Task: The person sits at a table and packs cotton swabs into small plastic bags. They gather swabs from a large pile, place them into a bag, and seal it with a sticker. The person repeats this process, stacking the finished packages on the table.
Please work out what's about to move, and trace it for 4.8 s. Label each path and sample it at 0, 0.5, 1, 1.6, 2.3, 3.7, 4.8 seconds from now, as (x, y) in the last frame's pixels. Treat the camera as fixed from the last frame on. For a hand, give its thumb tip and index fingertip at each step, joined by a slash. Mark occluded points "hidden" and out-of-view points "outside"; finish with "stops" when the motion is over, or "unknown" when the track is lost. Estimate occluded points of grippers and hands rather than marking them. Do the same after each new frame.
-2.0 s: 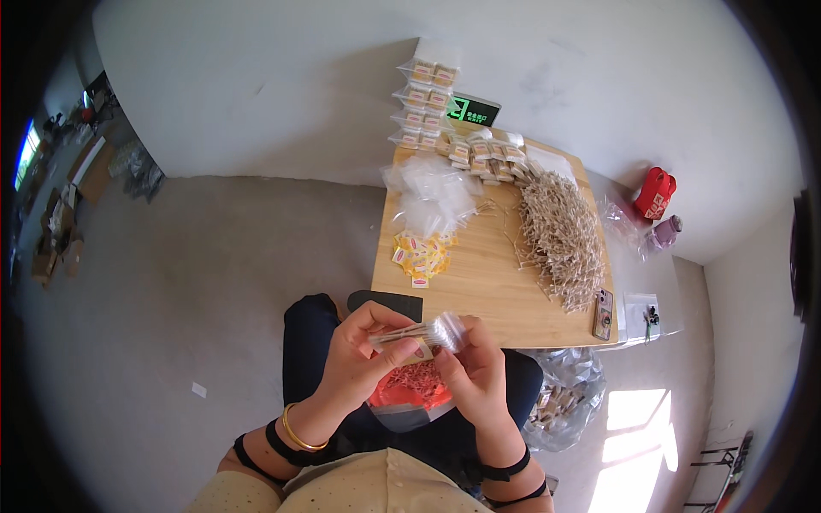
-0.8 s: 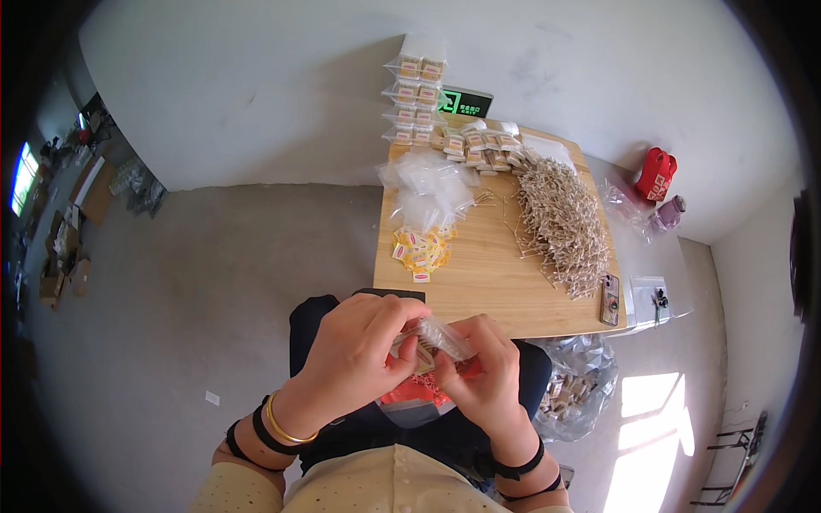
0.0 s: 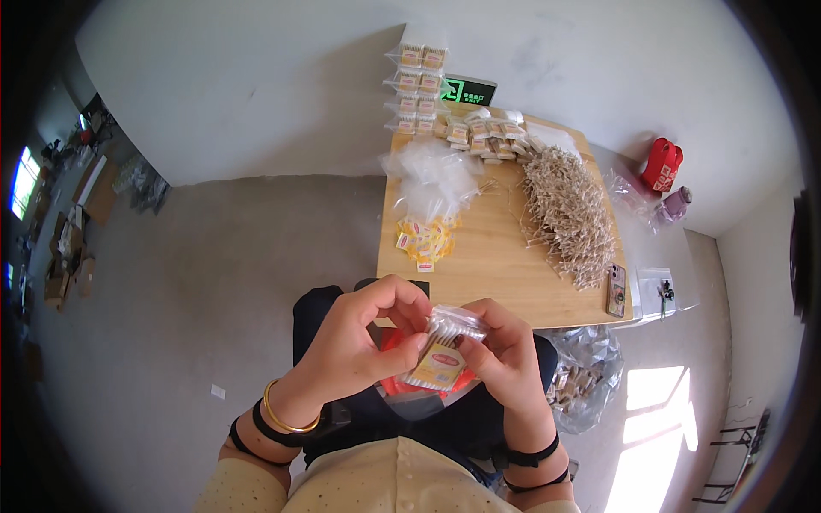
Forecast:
filled cotton swab packet: (441, 349) (447, 358) (448, 364) (446, 361) (449, 362) (447, 357) (452, 343)
left hand: (423, 343)/(423, 319) (432, 352)/(436, 322) (431, 357)/(433, 330) (422, 349)/(425, 333) (419, 352)/(423, 332) (421, 356)/(427, 341) (429, 340)/(430, 319)
right hand: (457, 342)/(448, 324) (466, 345)/(451, 328) (461, 353)/(449, 336) (454, 358)/(448, 336) (457, 359)/(448, 339) (452, 348)/(439, 328) (451, 329)/(447, 314)

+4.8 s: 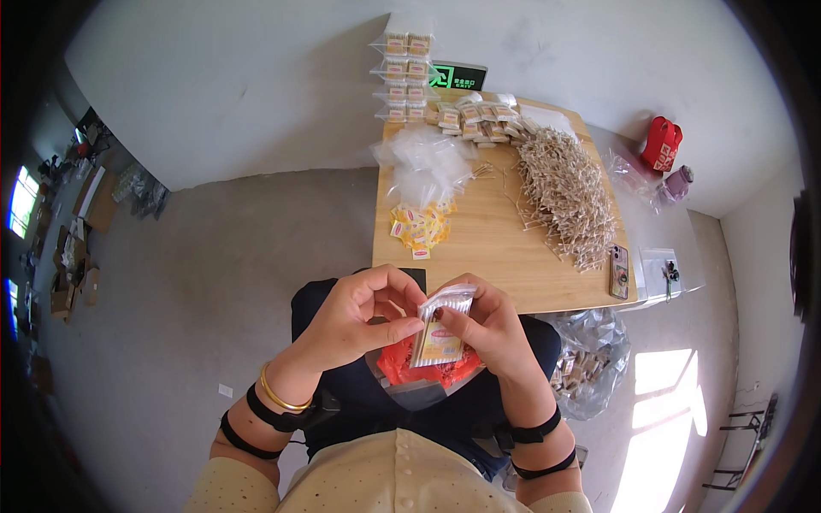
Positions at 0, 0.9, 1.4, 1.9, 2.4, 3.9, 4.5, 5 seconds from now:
filled cotton swab packet: (441, 328) (428, 322) (406, 321) (431, 295) (425, 324) (413, 315) (417, 353) (427, 354)
left hand: (417, 325)/(417, 304) (426, 328)/(427, 312) (418, 322)/(415, 310) (432, 310)/(432, 284) (414, 336)/(425, 299) (416, 332)/(407, 287) (412, 373)/(421, 341) (437, 377)/(439, 353)
right hand: (439, 314)/(436, 298) (450, 290)/(455, 290) (431, 289)/(438, 308) (473, 273)/(460, 285) (431, 317)/(423, 299) (414, 348)/(402, 322) (414, 343)/(410, 334) (420, 333)/(418, 321)

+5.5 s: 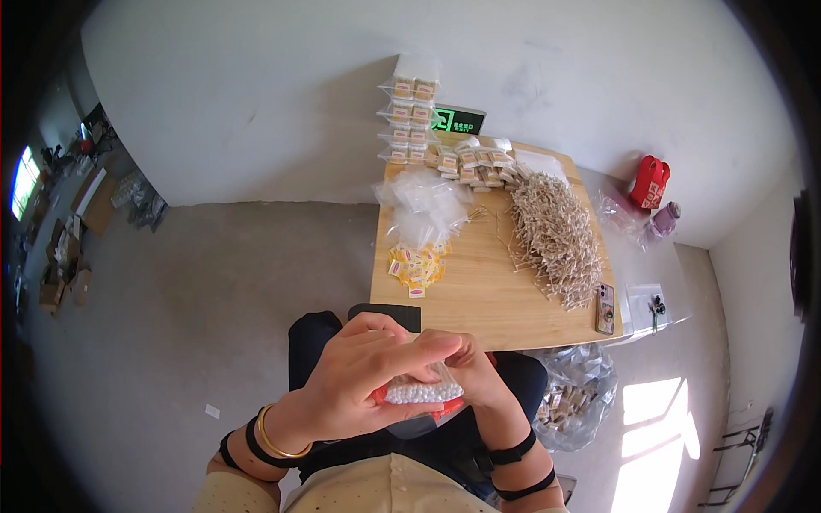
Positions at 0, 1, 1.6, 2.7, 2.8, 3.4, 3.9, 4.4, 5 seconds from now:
filled cotton swab packet: (423, 385) (431, 382) (428, 382) (411, 355) (407, 355) (399, 357) (401, 372) stops
left hand: (437, 404)/(450, 350) (437, 401)/(440, 383) (443, 396)/(441, 376) (407, 343)/(403, 333) (403, 339)/(399, 331) (374, 327)/(389, 332) (379, 344)/(390, 345) (375, 327)/(389, 339) (381, 331)/(390, 343)
right hand: (418, 374)/(413, 364) (424, 364)/(421, 358) (421, 370)/(417, 361) (449, 336)/(446, 346) (448, 333)/(443, 344) (419, 358)/(422, 353) (417, 372)/(423, 368) (406, 384)/(413, 371) (409, 376)/(414, 370)

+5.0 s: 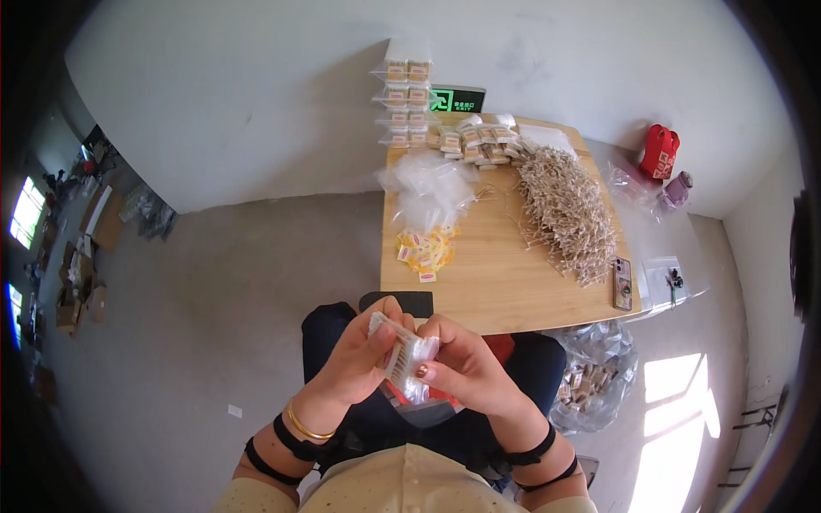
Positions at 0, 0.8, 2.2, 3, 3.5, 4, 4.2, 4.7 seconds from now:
filled cotton swab packet: (405, 358) (401, 339) (422, 343) (457, 358) (439, 305) (455, 278) (483, 247) (455, 147)
left hand: (383, 320)/(395, 332) (392, 307)/(393, 313) (429, 356)/(416, 328) (442, 371)/(444, 349) (426, 325)/(417, 292) (436, 301)/(431, 295) (426, 307)/(425, 306) (414, 321)/(416, 325)
right hand: (414, 365)/(420, 359) (411, 372)/(405, 350) (440, 343)/(430, 338) (441, 347)/(430, 340) (476, 291)/(466, 286) (457, 295)/(452, 296) (482, 255)/(480, 263) (461, 158)/(459, 164)

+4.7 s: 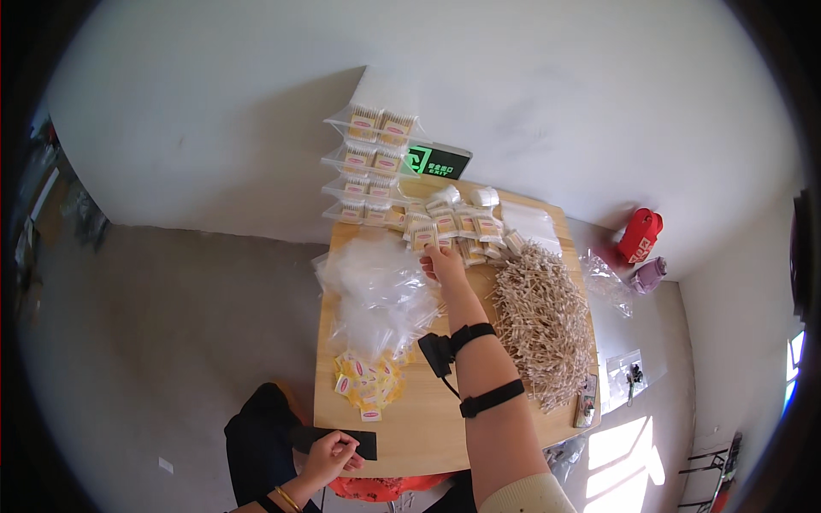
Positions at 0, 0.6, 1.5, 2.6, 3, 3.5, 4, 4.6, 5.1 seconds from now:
small empty clear plastic bag: hidden hidden (381, 338) (360, 453) (315, 479) (320, 502) (352, 509) outside (268, 436)
left hand: (354, 444)/(356, 445) (356, 448)/(359, 449) (360, 440)/(362, 441) (361, 441)/(369, 440) (350, 481)/(342, 483) (343, 494)/(340, 495) outside/(292, 474) outside (281, 448)/(272, 426)
right hand: (427, 245)/(423, 251) (422, 295)/(433, 286) (381, 354)/(379, 341) (378, 435)/(379, 429) (379, 485)/(368, 477) (364, 507)/(354, 498) (374, 506)/(372, 500) outside (372, 480)/(373, 474)

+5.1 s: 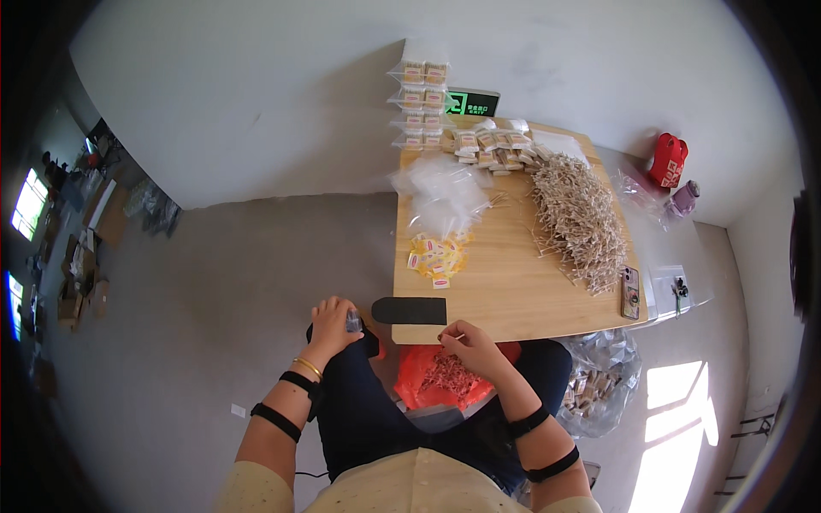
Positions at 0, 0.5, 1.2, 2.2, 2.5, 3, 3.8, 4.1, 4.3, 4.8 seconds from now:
small empty clear plastic bag: (350, 322) (374, 313) (396, 311) (384, 306) stops
small bunch of cotton swabs: (499, 200) (499, 200) (499, 200) (495, 203) (501, 229) (506, 273) (507, 285) stops
few loose cotton swabs: hidden hidden hidden hidden hidden (538, 244) (520, 247) (518, 248) (516, 251) (527, 266)
left hand: (361, 335)/(355, 310) (383, 331)/(381, 300) (405, 325)/(406, 299) (426, 327)/(425, 306) (452, 348)/(455, 328) (491, 311)/(492, 271) (506, 305)/(511, 274) (501, 310)/(505, 276) (496, 312)/(497, 274) (496, 310)/(503, 259)
right hand: (441, 339)/(442, 338) (446, 345)/(444, 346) (446, 346)/(444, 346) (503, 214)/(493, 201) (507, 237)/(507, 233) (518, 273)/(518, 262) (525, 250)/(524, 247) (515, 251)/(524, 242) (512, 254)/(522, 246) (549, 300)/(552, 287)

